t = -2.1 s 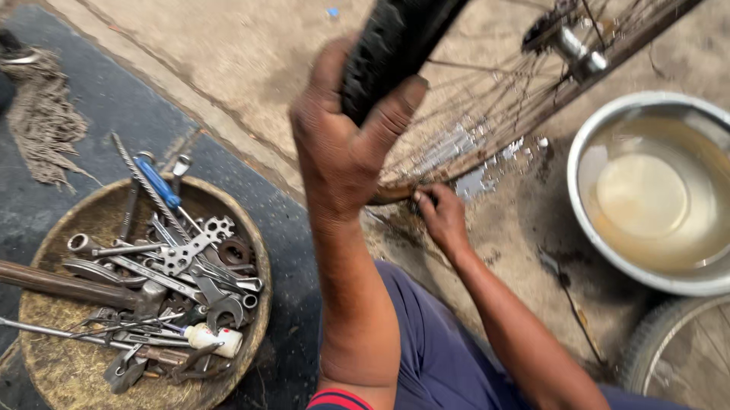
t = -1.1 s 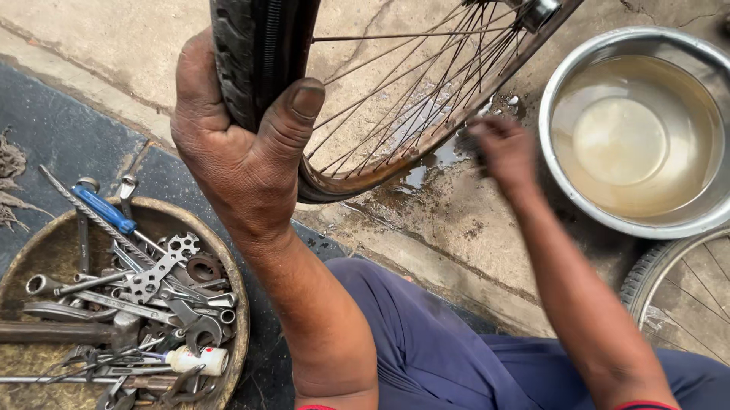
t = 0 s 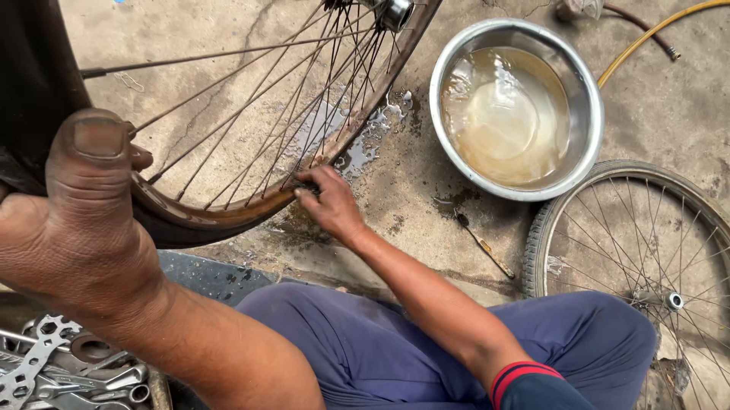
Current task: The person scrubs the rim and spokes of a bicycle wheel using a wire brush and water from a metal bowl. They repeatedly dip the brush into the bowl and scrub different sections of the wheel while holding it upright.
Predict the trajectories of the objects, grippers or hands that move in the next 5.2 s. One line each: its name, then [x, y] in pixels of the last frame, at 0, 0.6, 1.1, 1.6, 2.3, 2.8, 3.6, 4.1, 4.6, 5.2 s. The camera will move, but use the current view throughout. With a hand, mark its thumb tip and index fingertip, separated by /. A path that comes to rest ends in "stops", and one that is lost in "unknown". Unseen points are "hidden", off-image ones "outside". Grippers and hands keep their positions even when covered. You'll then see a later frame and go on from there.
bicycle wheel with black tire and rusty rim: [245, 97] [216, 114] [217, 115] [232, 117] [224, 121] [230, 119] [219, 108] [201, 111] [200, 110] [232, 88]
dark steel wool scrubber: [306, 186] [294, 200] [307, 178] [287, 202] [288, 201] [276, 198] [360, 194] [329, 160] [318, 173] [324, 183]
left hand: [125, 150]/[91, 124] [100, 127]/[50, 94] [96, 148]/[56, 116] [107, 151]/[53, 109] [110, 156]/[68, 120] [132, 163]/[101, 126] [116, 163]/[86, 131] [79, 157]/[51, 121] [81, 160]/[52, 114] [155, 152]/[117, 117]
right hand: [297, 196]/[300, 181] [300, 197]/[300, 192] [298, 199]/[295, 190] [288, 199]/[287, 195] [291, 195]/[290, 195] [280, 204]/[279, 199] [345, 172]/[342, 166] [324, 169]/[320, 163] [321, 172]/[320, 170] [327, 174]/[326, 168]

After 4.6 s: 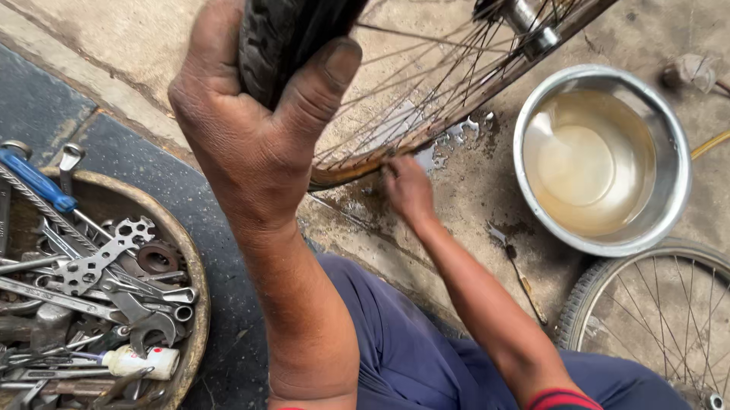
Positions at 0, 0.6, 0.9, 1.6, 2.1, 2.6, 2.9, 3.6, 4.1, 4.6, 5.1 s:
bicycle wheel with black tire and rusty rim: [428, 68] [473, 56] [536, 17] [532, 7] [486, 13] [453, 18] [490, 12] [386, 84] [379, 81] [367, 76] [374, 81]
dark steel wool scrubber: [389, 163] [393, 174] [375, 186] [335, 203] [331, 210] [374, 190] [369, 190] [560, 202] [395, 162] [389, 168] [410, 158]
left hand: [332, 80]/[288, 33] [398, 93]/[340, 53] [421, 91]/[322, 7] [435, 97]/[376, 43] [342, 91]/[294, 80] [304, 74]/[270, 94] [374, 92]/[317, 42] [328, 94]/[280, 25] [307, 100]/[246, 23] [297, 93]/[229, 24] [303, 104]/[229, 26]
right hand: [393, 163]/[391, 161] [399, 167]/[399, 161] [373, 179]/[371, 175] [330, 205]/[329, 199] [338, 207]/[340, 202] [363, 198]/[362, 191] [372, 192]/[369, 185] [552, 191]/[562, 191] [389, 164]/[394, 154] [389, 170]/[390, 157] [400, 165]/[400, 159]

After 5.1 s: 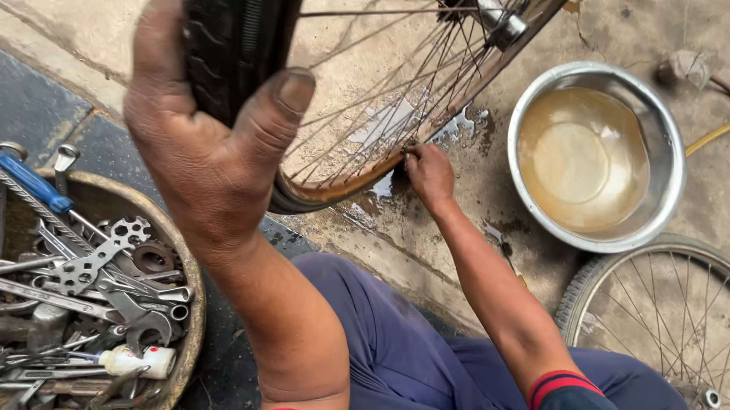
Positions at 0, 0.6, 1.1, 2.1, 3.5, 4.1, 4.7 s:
bicycle wheel with black tire and rusty rim: [382, 80] [395, 74] [395, 69] [395, 66] [403, 49] [444, 30] [412, 42]
dark steel wool scrubber: [408, 155] [367, 185] [432, 175] [406, 158] [424, 186] [390, 202] [357, 186]
left hand: [307, 103]/[229, 16] [313, 92]/[254, 21] [317, 111]/[249, 3] [313, 97]/outside [320, 113]/[266, 8] [398, 139]/[285, 15] [344, 58]/outside
right hand: [398, 162]/[398, 156] [374, 181]/[373, 172] [433, 165]/[436, 152] [396, 163]/[394, 156] [426, 162]/[422, 154] [378, 167]/[375, 167] [362, 188]/[365, 177]

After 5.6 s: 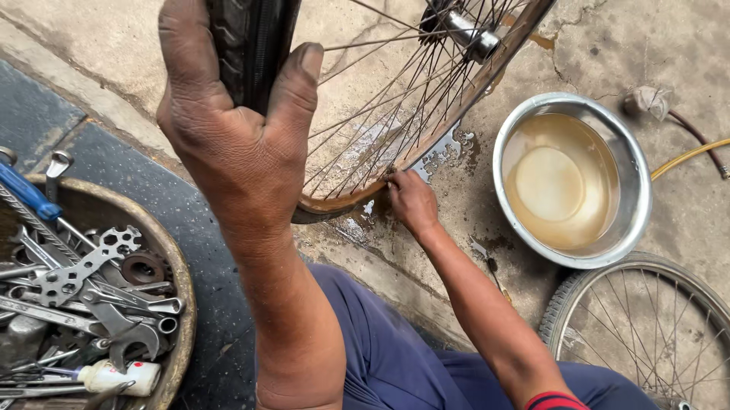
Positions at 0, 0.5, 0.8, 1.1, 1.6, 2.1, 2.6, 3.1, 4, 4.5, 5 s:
bicycle wheel with black tire and rusty rim: [388, 80] [393, 80] [402, 84] [408, 75] [400, 75] [399, 65] [394, 60] [376, 62] outside [473, 5] [477, 15]
dark steel wool scrubber: [390, 179] [383, 181] [391, 186] [359, 201] [384, 189] [532, 184] [408, 158] [428, 162] [378, 205] [394, 193] [397, 201]
left hand: [313, 66]/[231, 4] [312, 63]/outside [324, 74]/[242, 8] [339, 63]/[256, 13] [323, 75]/[239, 8] [351, 98]/outside [346, 107]/outside [341, 95]/outside [357, 94]/outside [355, 88]/outside [371, 113]/outside
right hand: [380, 191]/[380, 186] [375, 193]/[374, 192] [380, 193]/[379, 186] [367, 196]/[366, 184] [376, 187]/[375, 180] [528, 181]/[533, 176] [414, 153]/[416, 144] [420, 162]/[422, 153] [383, 187]/[387, 184] [387, 192]/[387, 190] [393, 187]/[395, 180]

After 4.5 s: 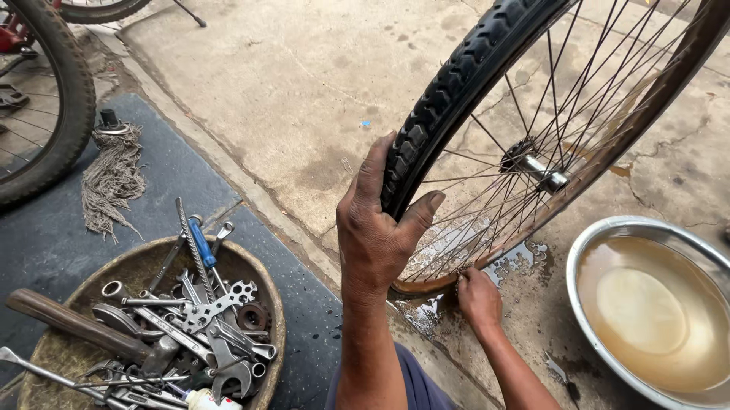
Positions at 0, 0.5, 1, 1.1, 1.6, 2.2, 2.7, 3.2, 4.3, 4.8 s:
bicycle wheel with black tire and rusty rim: [536, 154] [538, 161] [536, 160] [536, 159] [545, 171] [552, 170] [499, 209] [491, 208] [532, 167] [506, 166]
dark steel wool scrubber: [461, 285] [463, 293] [451, 294] [431, 300] [442, 296] [416, 303] [438, 274] [439, 280] [443, 291] [403, 309]
left hand: [450, 195]/[393, 131] [460, 212]/[402, 137] [462, 208]/[400, 137] [456, 200]/[396, 137] [449, 198]/[402, 147] [468, 194]/[419, 148] [468, 187]/[439, 161] [446, 191]/[411, 157] [489, 233]/[419, 154] [447, 213]/[404, 145]
right hand: [454, 282]/[455, 281] [461, 279]/[463, 272] [447, 294]/[446, 289] [438, 294]/[438, 289] [429, 295]/[429, 288] [419, 288]/[422, 280] [426, 280]/[426, 271] [427, 285]/[426, 279] [433, 272]/[430, 268] [405, 301]/[403, 295]

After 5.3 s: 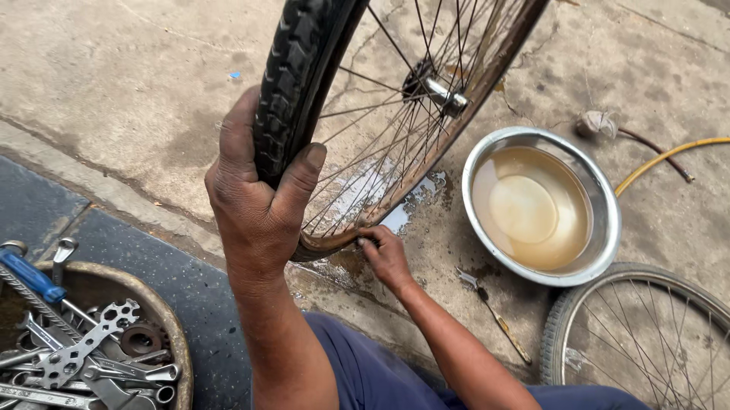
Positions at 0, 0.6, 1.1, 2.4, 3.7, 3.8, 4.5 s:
bicycle wheel with black tire and rusty rim: [399, 102] [374, 145] [377, 144] [377, 143] [384, 129] [384, 127] [377, 134]
dark steel wool scrubber: [365, 240] [353, 237] [504, 182] [390, 206] [393, 221] [391, 224] [385, 214]
left hand: [327, 150]/[267, 95] [326, 139]/[282, 98] [324, 160]/[269, 106] [318, 161]/[255, 112] [338, 169]/[280, 107] [339, 169]/[280, 106] [327, 168]/[266, 106]
right hand: [353, 246]/[351, 239] [360, 234]/[357, 227] [495, 184]/[494, 179] [388, 204]/[388, 206] [396, 211]/[399, 201] [395, 211]/[396, 201] [380, 219]/[388, 205]

